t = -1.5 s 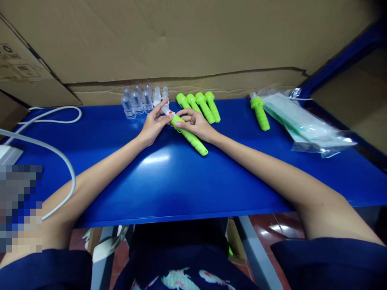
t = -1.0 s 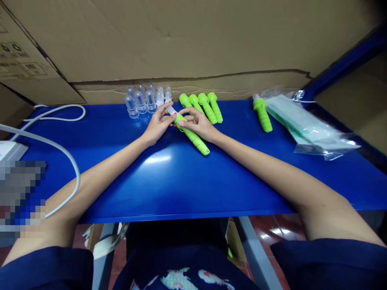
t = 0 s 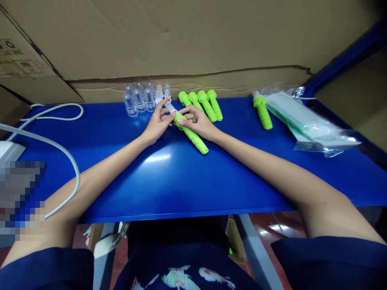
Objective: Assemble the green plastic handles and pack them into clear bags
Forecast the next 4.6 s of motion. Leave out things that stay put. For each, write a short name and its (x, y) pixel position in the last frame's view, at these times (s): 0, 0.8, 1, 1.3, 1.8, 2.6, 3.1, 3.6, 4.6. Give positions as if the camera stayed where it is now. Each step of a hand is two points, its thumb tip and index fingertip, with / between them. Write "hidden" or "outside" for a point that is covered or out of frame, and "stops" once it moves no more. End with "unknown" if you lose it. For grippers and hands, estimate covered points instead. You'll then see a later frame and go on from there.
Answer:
left hand: (178, 112)/(171, 99) (181, 118)/(173, 102) (179, 113)/(173, 104) stops

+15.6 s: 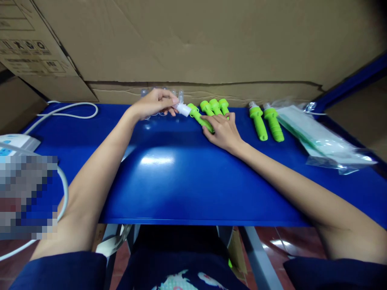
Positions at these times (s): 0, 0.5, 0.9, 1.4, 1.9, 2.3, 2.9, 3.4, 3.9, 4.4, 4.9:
green plastic handle: (201, 118) (200, 118) (200, 118) (196, 120) (195, 122) (192, 123) (204, 145) (206, 142) (245, 114) (244, 122) (251, 123)
small white and clear light module: (182, 109) (176, 113) (176, 115) (172, 119) (170, 115) (170, 105) (190, 114) (191, 111) (247, 87) (240, 100) (244, 103)
left hand: (181, 102)/(178, 106) (169, 111)/(172, 109) (174, 113)/(173, 112) (178, 123)/(177, 117) (180, 120)/(177, 115) (179, 108)/(173, 111) (196, 119)/(192, 127) (191, 120)/(191, 127) (187, 121)/(192, 124) (189, 121)/(192, 126) (189, 121)/(192, 127)
right hand: (203, 127)/(199, 119) (210, 121)/(205, 118) (211, 121)/(204, 117) (205, 124)/(202, 119) (203, 127)/(200, 120) (195, 134)/(191, 122) (191, 134)/(190, 112) (194, 131)/(193, 115) (240, 100)/(247, 93) (238, 112)/(240, 104) (242, 115)/(246, 105)

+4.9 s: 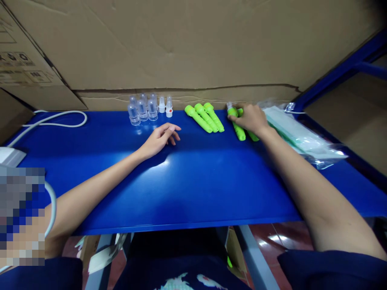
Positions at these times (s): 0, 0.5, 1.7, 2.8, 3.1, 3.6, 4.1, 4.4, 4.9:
green plastic handle: (199, 118) (199, 118) (204, 115) (193, 121) (193, 121) (191, 122) (187, 120) (185, 123) (185, 124)
small white and clear light module: (169, 109) (169, 109) (173, 109) (169, 125) (169, 124) (168, 128) (154, 116) (160, 119) (159, 121)
left hand: (176, 126)/(181, 131) (173, 131)/(177, 129) (172, 110)/(173, 105) (173, 129)/(173, 120) (173, 129)/(173, 120) (176, 131)/(169, 125) (159, 111)/(153, 110) (164, 116)/(160, 113) (165, 118)/(160, 111)
right hand: (228, 117)/(231, 107) (207, 117)/(206, 113) (199, 124)/(198, 120) (196, 129)/(198, 122) (195, 129)/(197, 122) (196, 129)/(196, 121) (199, 126)/(194, 120) stops

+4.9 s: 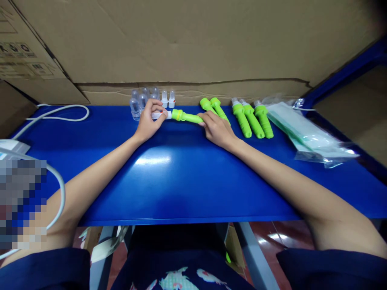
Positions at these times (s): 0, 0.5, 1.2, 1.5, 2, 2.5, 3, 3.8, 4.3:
green plastic handle: (188, 118) (187, 119) (188, 122) (187, 122) (186, 122) (187, 121) (187, 121) (189, 134) (189, 136)
small white and clear light module: (162, 115) (162, 116) (165, 120) (166, 121) (165, 122) (165, 121) (167, 121) (174, 128) (174, 126)
left hand: (168, 113)/(162, 106) (168, 114)/(164, 106) (175, 122)/(172, 113) (179, 129)/(181, 114) (178, 128)/(180, 115) (177, 126)/(176, 118) (179, 127)/(178, 117) (183, 134)/(186, 115) (187, 135)/(181, 111)
right hand: (201, 123)/(194, 117) (200, 123)/(194, 117) (198, 125)/(194, 118) (198, 125)/(194, 118) (198, 126)/(194, 118) (197, 126)/(193, 118) (194, 126)/(189, 115) (188, 137)/(175, 128) (189, 137)/(175, 129)

